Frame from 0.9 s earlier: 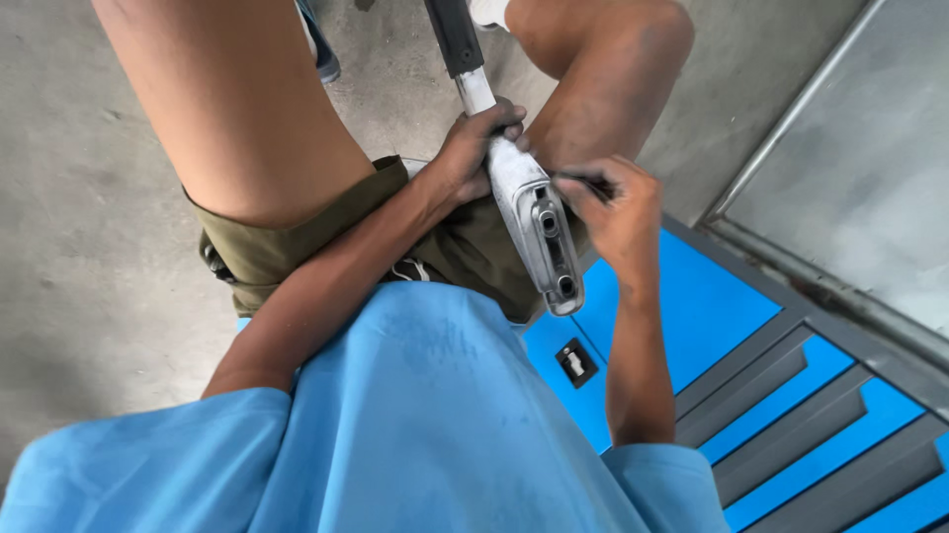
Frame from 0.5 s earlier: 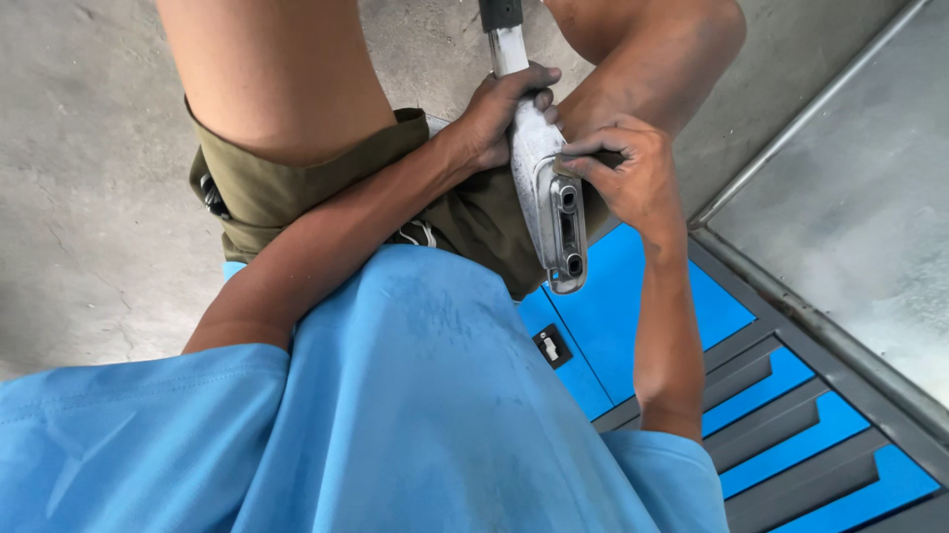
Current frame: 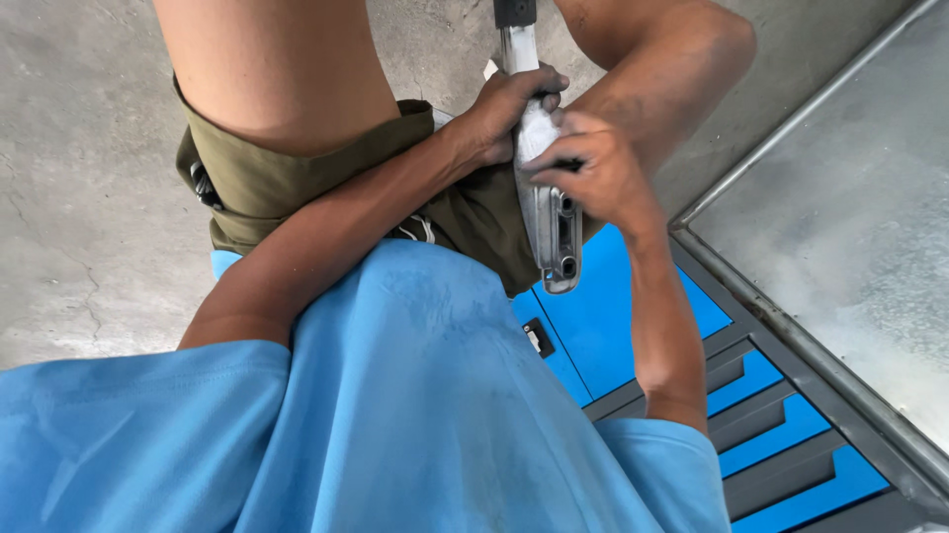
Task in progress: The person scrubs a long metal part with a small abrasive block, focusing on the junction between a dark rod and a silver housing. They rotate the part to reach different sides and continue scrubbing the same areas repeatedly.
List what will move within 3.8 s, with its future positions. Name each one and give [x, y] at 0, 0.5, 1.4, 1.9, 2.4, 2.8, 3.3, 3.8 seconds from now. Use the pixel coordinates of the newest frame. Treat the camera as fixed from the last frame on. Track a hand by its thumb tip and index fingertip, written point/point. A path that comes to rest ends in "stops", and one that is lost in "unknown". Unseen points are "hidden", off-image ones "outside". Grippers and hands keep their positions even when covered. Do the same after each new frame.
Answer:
long metal part with dark rod and silver housing: [537, 136] [535, 137] [527, 134] [529, 133] [525, 133] [520, 124] [525, 102] [571, 32]
small dark abrasive block: [558, 166] [586, 150] [554, 162] [581, 139] [606, 197] [588, 171] [675, 223] [643, 234]
left hand: [561, 81]/[565, 87] [555, 89]/[556, 97] [552, 81]/[550, 91] [546, 74]/[554, 84] [545, 75]/[542, 83] [540, 69]/[532, 77] [546, 36]/[529, 59] outside
right hand: [545, 181]/[548, 161] [547, 176]/[541, 158] [542, 185]/[537, 171] [557, 155]/[558, 137] [579, 201]/[588, 185] [564, 165]/[576, 158] [695, 209]/[687, 196] [663, 221]/[648, 207]

